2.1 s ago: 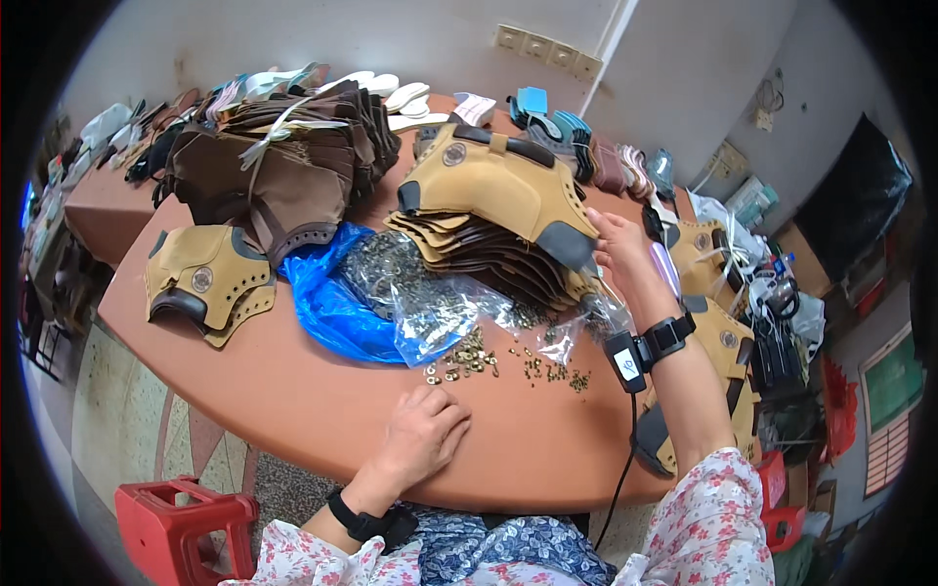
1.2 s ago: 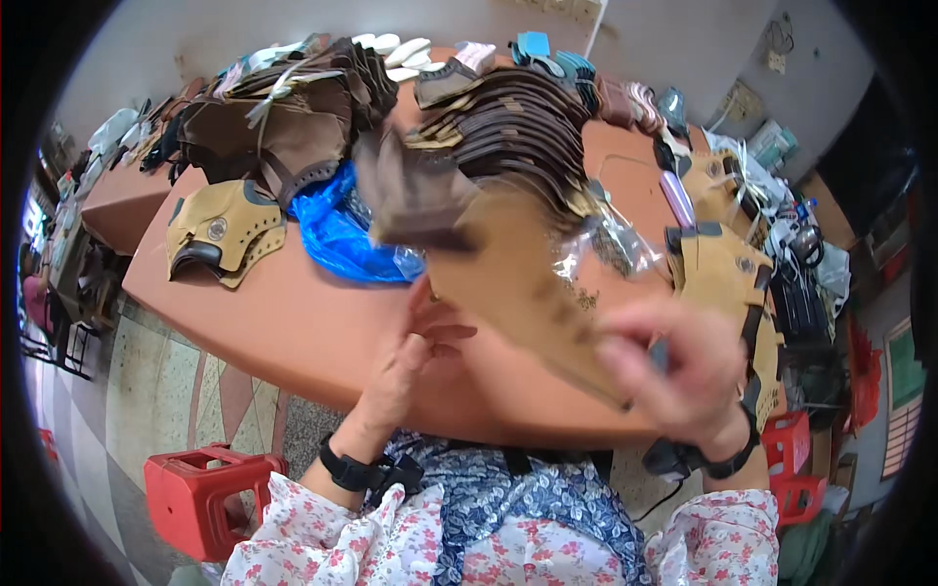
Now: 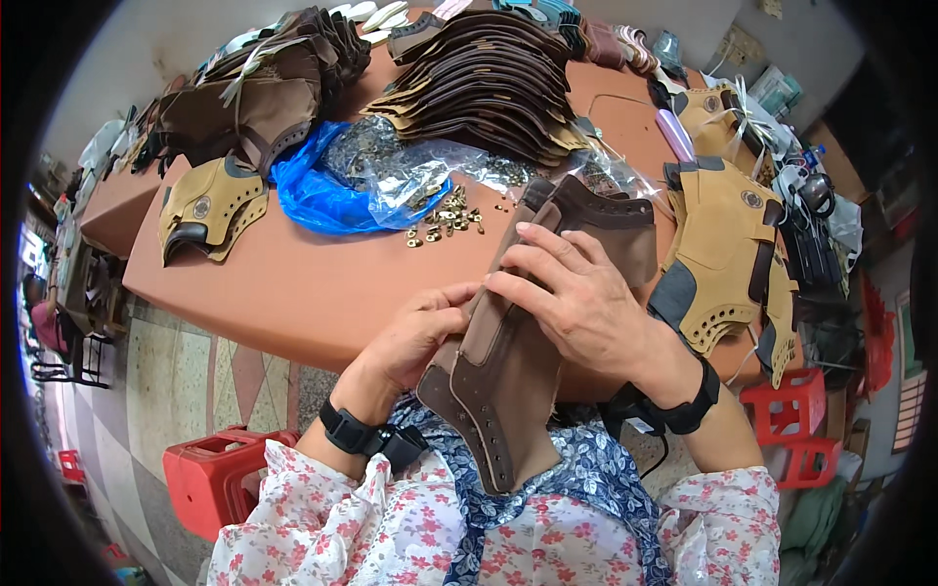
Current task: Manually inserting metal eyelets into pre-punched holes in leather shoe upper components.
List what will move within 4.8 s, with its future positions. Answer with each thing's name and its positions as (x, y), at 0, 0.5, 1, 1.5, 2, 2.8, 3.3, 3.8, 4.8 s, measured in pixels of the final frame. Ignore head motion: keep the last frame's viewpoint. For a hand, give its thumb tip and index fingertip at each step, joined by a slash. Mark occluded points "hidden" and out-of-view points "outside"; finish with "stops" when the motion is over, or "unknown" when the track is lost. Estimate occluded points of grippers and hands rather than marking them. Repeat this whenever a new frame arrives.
tan leather shoe upper with light brown lining: (491, 334) (517, 321) (476, 301) (478, 311) (489, 312) (508, 358) stops
tan leather shoe upper with dark brown lining: (535, 344) (574, 352) (702, 143) (497, 30) (489, 31) stops
left hand: (476, 315)/(505, 289) (470, 320)/(486, 288) (410, 312)/(429, 274) (426, 306)/(448, 279) (389, 271)/(439, 275) (413, 324)/(423, 290) (404, 321)/(411, 287) unknown
right hand: (537, 299)/(504, 282) (615, 310)/(598, 288) (755, 172)/(751, 148) (554, 62)/(554, 23) (598, 235)/(591, 219) (626, 337)/(619, 326) (618, 335)/(614, 328) (621, 342)/(617, 332) (623, 342)/(620, 329)

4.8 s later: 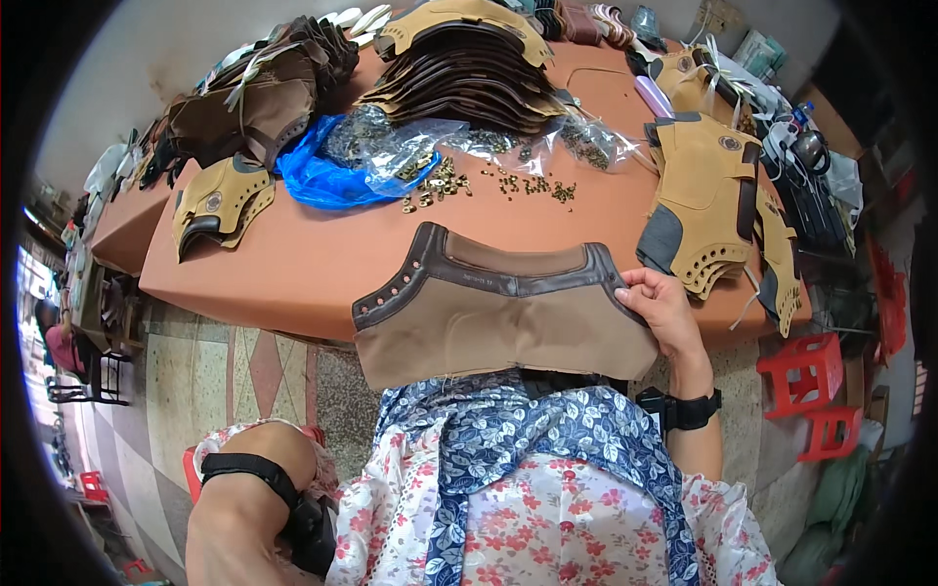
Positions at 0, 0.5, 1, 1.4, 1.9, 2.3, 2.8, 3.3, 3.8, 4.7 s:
tan leather shoe upper with light brown lining: (509, 312) (511, 317) (542, 327) (542, 334) (526, 332) (522, 329) (501, 323) (500, 323) (501, 326) (525, 327)
small brass eyelet rivet: hidden hidden hidden hidden (570, 213) (549, 228) (496, 254) stops
right hand: (618, 294)/(614, 283) (623, 297)/(619, 286) (680, 309)/(679, 297) (601, 205)/(602, 202) (579, 216)/(580, 211) (553, 227)/(560, 223) (502, 255)/(511, 250) (497, 243)/(505, 239) (496, 252)/(506, 255) (579, 203)/(588, 202)

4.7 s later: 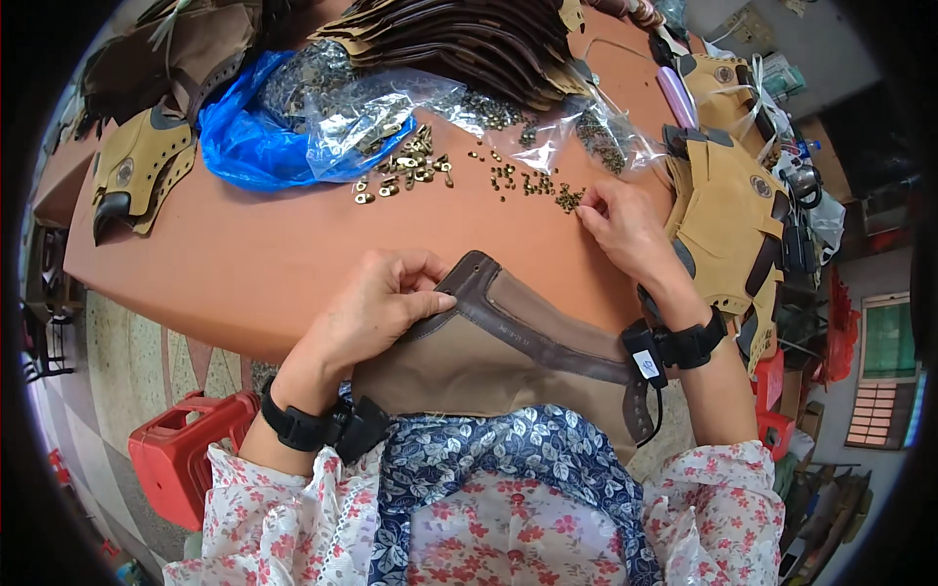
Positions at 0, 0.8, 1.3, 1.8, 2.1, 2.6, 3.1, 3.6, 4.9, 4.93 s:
tan leather shoe upper with light brown lining: (506, 363) (465, 360) (464, 361) (464, 360) (466, 361) (467, 362) (467, 362) (468, 362) (475, 355) (475, 355)
small brass eyelet rivet: (577, 208) (476, 291) (473, 287) (474, 283) (474, 284) (474, 283) (473, 285) (471, 287) hidden hidden
right hand: (583, 206)/(591, 205) (484, 290)/(491, 285) (482, 284)/(490, 281) (484, 281)/(484, 274) (485, 284)/(489, 281) (483, 281)/(492, 279) (482, 287)/(491, 285) (481, 289)/(487, 283) (475, 290)/(479, 262) (475, 290)/(478, 262)

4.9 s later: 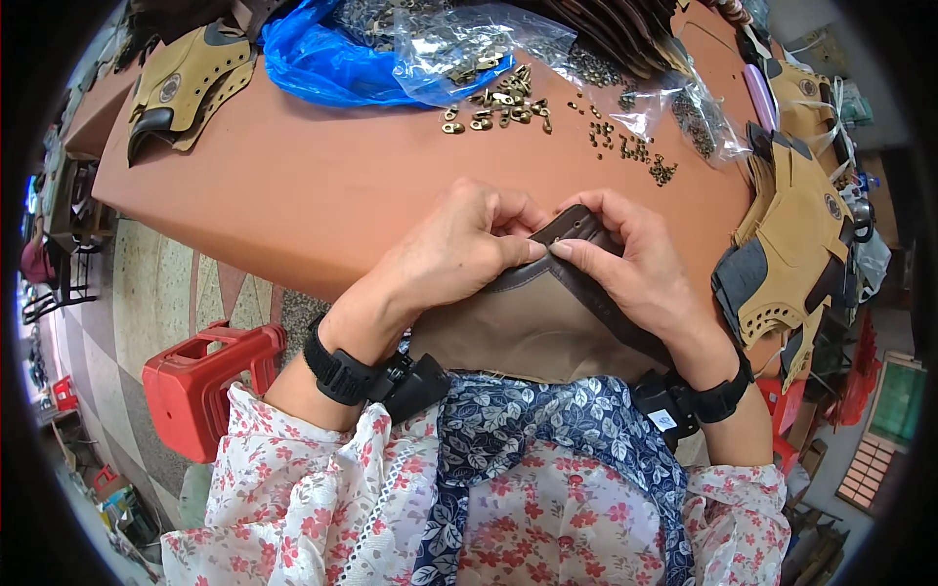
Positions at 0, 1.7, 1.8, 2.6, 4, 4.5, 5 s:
tan leather shoe upper with light brown lining: (545, 316) (537, 320) (537, 320) (543, 320) (578, 323) stops
small brass eyelet rivet: hidden (558, 237) (558, 237) (580, 229) (637, 198) stops
right hand: (558, 246)/(562, 218) (572, 248)/(575, 235) (573, 248)/(575, 235) (595, 234)/(601, 225) (646, 207)/(644, 199) stops

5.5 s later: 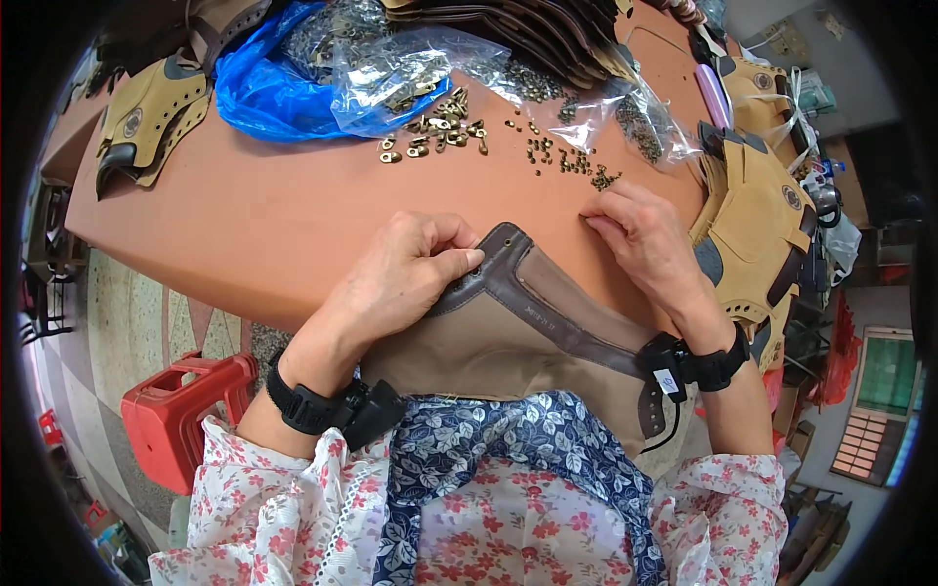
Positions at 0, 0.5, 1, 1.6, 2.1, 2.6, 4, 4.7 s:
tan leather shoe upper with light brown lining: (528, 338) (525, 340) (527, 339) (510, 337) (487, 337) (492, 339) (485, 340) (481, 341)
small brass eyelet rivet: (580, 215) (587, 216) (586, 217) (562, 245) (503, 261) stops
right hand: (592, 221)/(592, 214) (599, 221)/(599, 210) (599, 221)/(597, 212) (575, 251)/(581, 245) (515, 267)/(523, 259) (511, 258)/(519, 245) (517, 257)/(523, 235) (515, 264)/(526, 259)

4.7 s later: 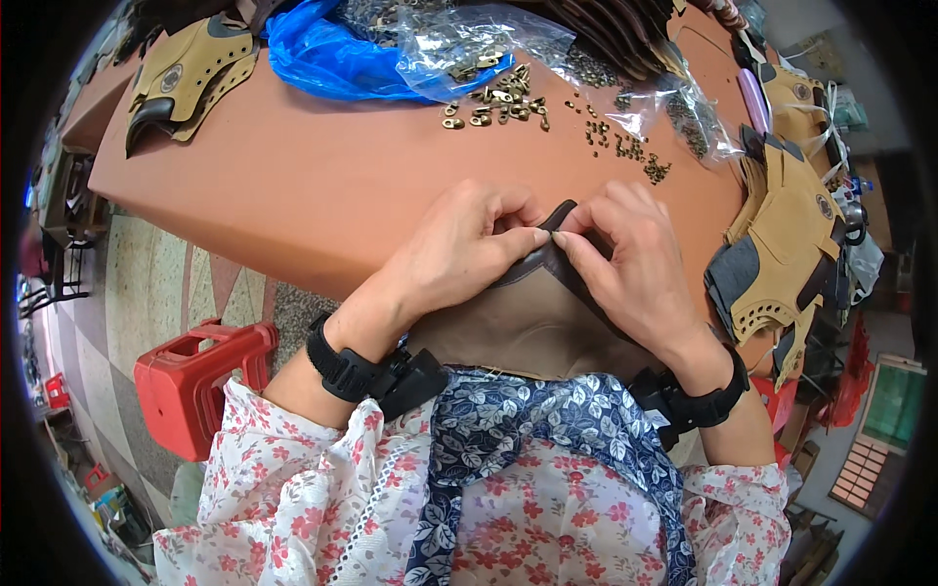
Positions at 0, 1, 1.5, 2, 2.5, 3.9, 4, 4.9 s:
tan leather shoe upper with light brown lining: (531, 315) (541, 314) (537, 312) (570, 324) (596, 335) (504, 299) stops
small brass eyelet rivet: hidden (569, 220) (559, 220) (549, 219) hidden hidden hidden hidden
left hand: (537, 236)/(531, 240) (532, 236)/(535, 235) (534, 234)/(535, 229) (527, 235)/(535, 221) (530, 212)/(534, 212) (537, 234)/(540, 210) stops
right hand: (571, 241)/(582, 236) (571, 227)/(562, 215) (562, 223)/(556, 216) (719, 307)/(726, 276) (679, 391)/(679, 379) (667, 188)/(665, 175) (657, 188)/(657, 172) (662, 197)/(661, 193)

